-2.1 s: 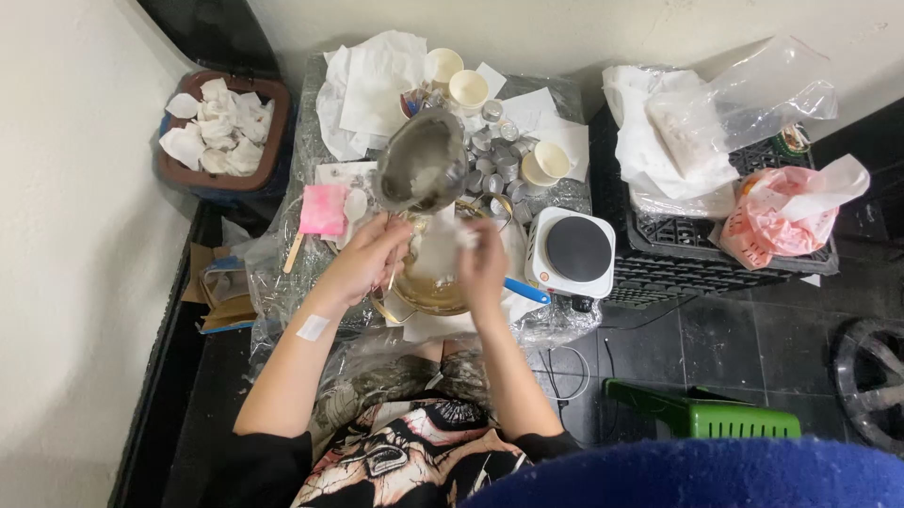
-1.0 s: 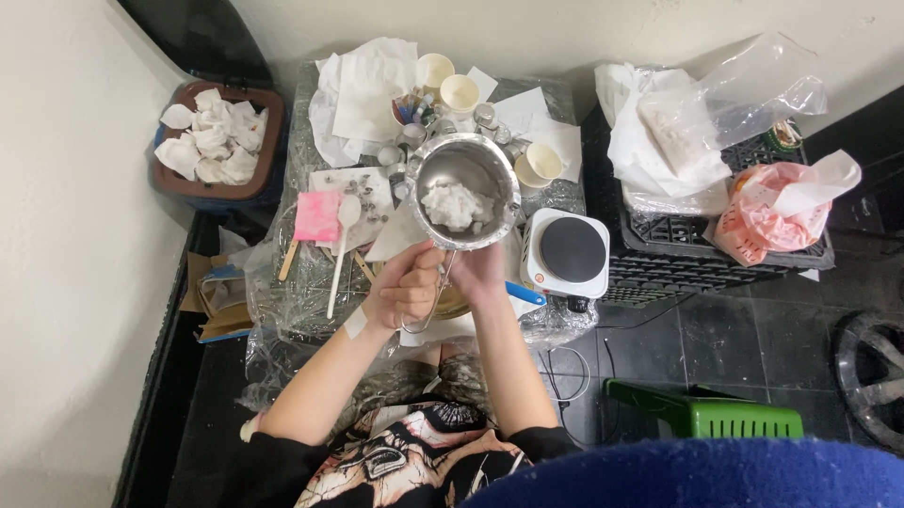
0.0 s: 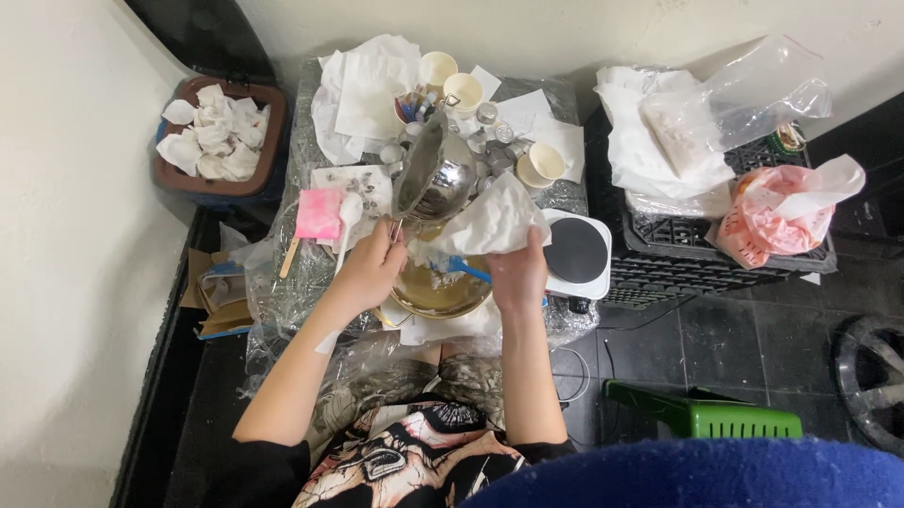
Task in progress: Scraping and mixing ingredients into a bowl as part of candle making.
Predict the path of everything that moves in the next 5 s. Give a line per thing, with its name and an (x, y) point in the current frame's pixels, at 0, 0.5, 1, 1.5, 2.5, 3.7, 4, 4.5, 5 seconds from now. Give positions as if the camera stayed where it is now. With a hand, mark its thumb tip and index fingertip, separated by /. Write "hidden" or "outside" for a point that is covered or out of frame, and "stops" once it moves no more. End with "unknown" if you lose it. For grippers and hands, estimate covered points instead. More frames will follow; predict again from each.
small steel melting pot: (435, 172) (446, 179) (408, 166) (440, 190) (454, 195) (443, 187) (424, 205) (376, 217) (350, 221)
white paper towel: (493, 220) (442, 240) (497, 247) (465, 201) (457, 240) (441, 254) (545, 191) (549, 140) (540, 147)
left hand: (402, 244)/(397, 235) (413, 253)/(417, 233) (383, 247)/(383, 244) (409, 264)/(410, 260) (431, 269)/(430, 269) (414, 265)/(415, 263) (401, 278)/(389, 272) (363, 294)/(351, 286) (349, 297)/(334, 291)
right hand: (535, 228)/(516, 207) (441, 253)/(463, 206) (514, 231)/(511, 217) (467, 221)/(484, 174) (458, 255)/(476, 218) (452, 264)/(450, 236) (584, 184)/(589, 156) (554, 167)/(567, 139) (513, 300)/(518, 307)

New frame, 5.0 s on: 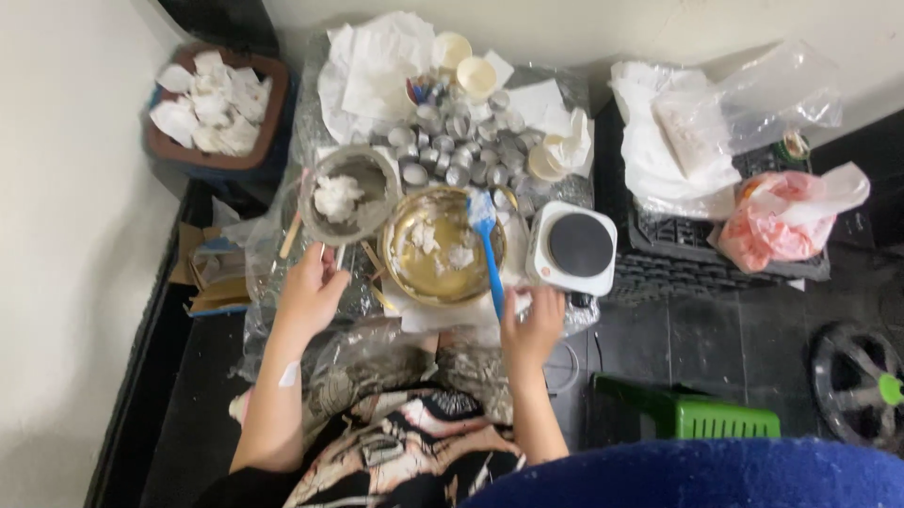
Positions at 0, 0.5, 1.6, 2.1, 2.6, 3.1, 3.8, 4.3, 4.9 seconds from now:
small steel melting pot: (350, 193) (359, 194) (420, 214) (415, 218) (427, 221) (439, 241) (439, 246) (415, 227) (417, 223)
blue spatula: (490, 254) (483, 249) (492, 253) (521, 254) (532, 237) (515, 256) (517, 262) (531, 256) (511, 233)
left hand: (346, 273)/(330, 265) (355, 272)/(340, 260) (389, 291)/(374, 276) (373, 288)/(365, 270) (380, 285)/(372, 267) (382, 300)/(379, 284) (381, 299)/(378, 283) (362, 290)/(357, 273) (367, 286)/(360, 272)
right hand: (515, 284)/(519, 291) (493, 298)/(506, 274) (556, 284)/(538, 266) (595, 287)/(567, 265) (578, 266)/(575, 255) (560, 270)/(562, 264) (564, 276)/(566, 268) (572, 272)/(575, 264) (556, 269)/(563, 252)

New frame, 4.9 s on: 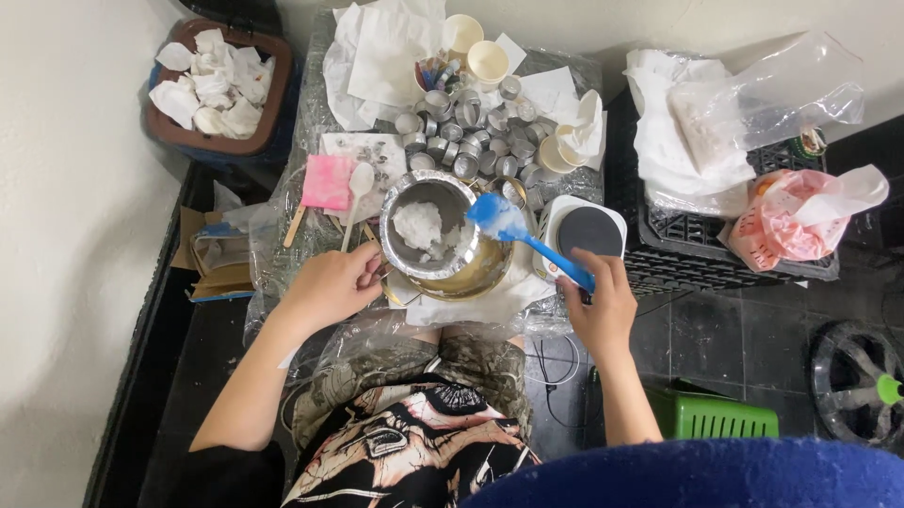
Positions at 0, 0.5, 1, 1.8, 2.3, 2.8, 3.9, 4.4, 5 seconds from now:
small steel melting pot: (431, 224) (435, 226) (357, 185) (333, 192) (416, 222) (464, 269) stops
blue spatula: (531, 241) (521, 235) (531, 245) (527, 293) (686, 326) (639, 288) (546, 198) (494, 215) (478, 217)
gold two-handled pan: (465, 253) (465, 253) (465, 253) (468, 261) (557, 257) (534, 220) (478, 204) (481, 191) (464, 183)
left hand: (375, 285)/(368, 270) (381, 287)/(373, 271) (349, 266)/(329, 263) (337, 267)/(317, 267) (390, 289)/(372, 283) (412, 301)/(407, 272) (371, 188)/(385, 187) (373, 190)/(382, 188) (365, 191)/(371, 190)
right hand: (565, 276)/(573, 259) (567, 253)/(553, 238) (502, 290)/(516, 296) (480, 323)/(497, 336) (583, 338)/(607, 354) (550, 301)/(569, 316) (568, 234)/(570, 218) (525, 243)/(515, 222) (508, 247)/(503, 229)

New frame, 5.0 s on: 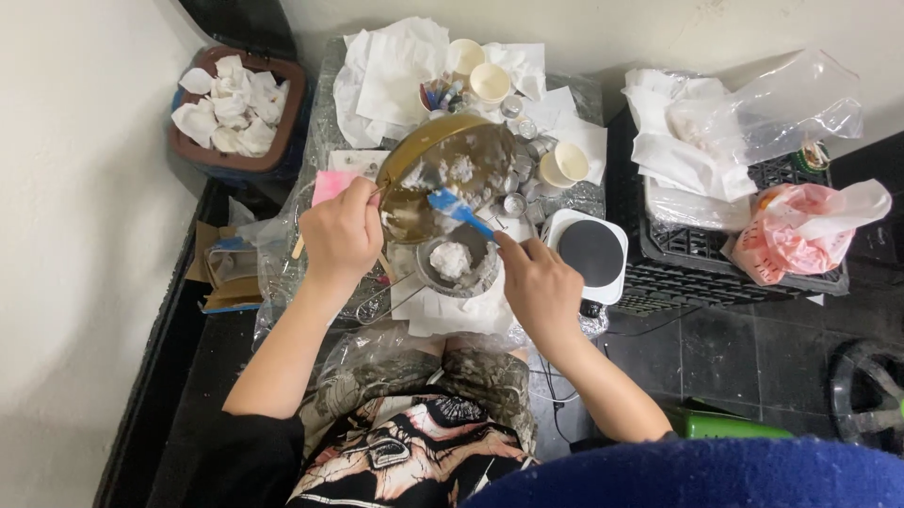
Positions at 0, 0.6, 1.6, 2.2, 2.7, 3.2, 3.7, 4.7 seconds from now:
blue spatula: (476, 223) (480, 217) (512, 240) (518, 269) (521, 267) (491, 241) (464, 242) (452, 248)
gold two-handled pan: (446, 178) (458, 181) (445, 180) (439, 183) (435, 180) (458, 185) (470, 200) (467, 179)
left hand: (367, 198)/(372, 197) (382, 203)/(385, 204) (349, 191)/(360, 187) (347, 194)/(357, 192) (342, 194)/(354, 192) (357, 194)/(374, 190) (377, 210)/(390, 207) (368, 214)/(382, 213)
right hand: (505, 251)/(500, 234) (510, 232)/(508, 228) (550, 263)/(547, 248) (548, 291)/(545, 278) (551, 292)/(548, 277) (521, 255)/(515, 246) (495, 258)/(488, 248) (483, 272)/(478, 258)

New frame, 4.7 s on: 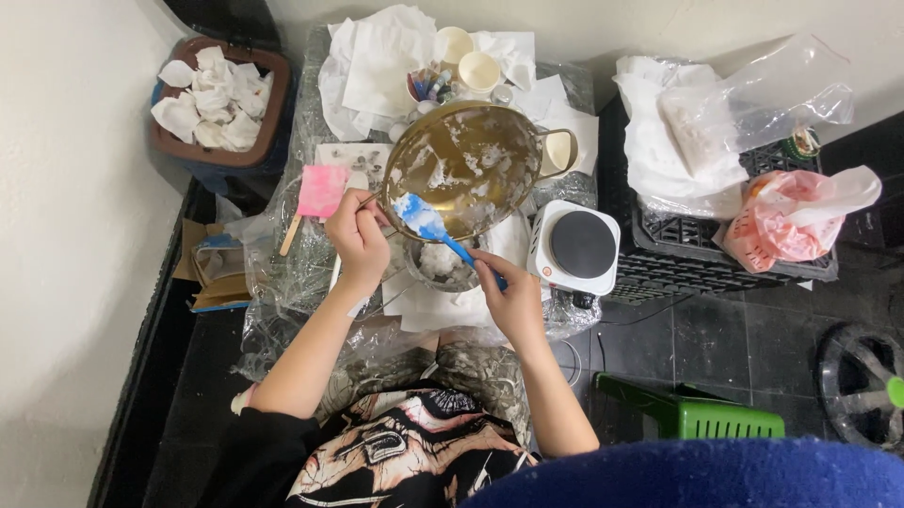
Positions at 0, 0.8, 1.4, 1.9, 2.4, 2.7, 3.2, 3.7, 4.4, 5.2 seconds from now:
blue spatula: (448, 241) (444, 212) (450, 227) (435, 209) (432, 182) (432, 190) (444, 176) (462, 204) (502, 183) (507, 195)
gold two-handled pan: (462, 171) (458, 169) (468, 185) (465, 173) (444, 170) (434, 184) (435, 183) (413, 175) (426, 201) (431, 206)
left hand: (362, 208)/(375, 207) (366, 215)/(382, 216) (381, 221)/(395, 222) (381, 226)/(395, 228) (369, 231)/(382, 230) (356, 233)/(368, 235) (365, 238)/(376, 239) (332, 217)/(348, 216) (360, 222)/(369, 210) (360, 226)/(366, 224)
right hand: (479, 265)/(474, 250) (474, 242)/(470, 226) (472, 248)/(472, 233) (460, 236)/(455, 223) (451, 219)/(443, 206) (454, 232)/(450, 214) (458, 220)/(457, 206) (487, 228)/(487, 208) (545, 222)/(525, 194) (551, 234)/(529, 208)

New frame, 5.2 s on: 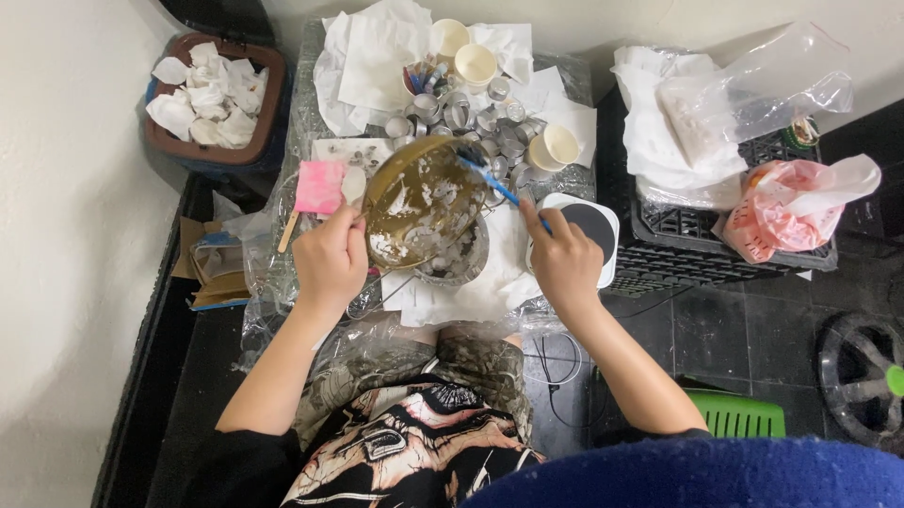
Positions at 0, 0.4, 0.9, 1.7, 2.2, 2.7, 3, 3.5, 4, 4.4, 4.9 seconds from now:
blue spatula: (501, 189) (492, 211) (482, 231) (441, 238) (475, 218) (477, 229) (476, 227) (492, 210) (469, 212) (494, 202) (473, 214)
gold two-handled pan: (425, 202) (427, 205) (427, 203) (447, 183) (452, 187) (449, 190) (452, 193) (447, 188) (455, 186) (460, 194) (466, 199)
left hand: (353, 223)/(359, 221) (357, 229)/(360, 232) (354, 232)/(361, 232) (369, 211)/(377, 211) (380, 217)/(381, 219) (374, 217)/(378, 219) (372, 218)/(378, 218) (366, 213)/(371, 212) (379, 213)/(386, 216) (380, 219)/(386, 222) (392, 227)/(397, 229)
right hand: (546, 227)/(524, 201) (536, 253)/(518, 225) (517, 272)/(504, 247) (500, 265)/(467, 242) (528, 243)/(499, 219) (524, 246)/(501, 233) (526, 243)/(502, 233) (545, 240)/(517, 218) (522, 248)/(495, 221) (545, 222)/(526, 209) (525, 228)/(503, 216)

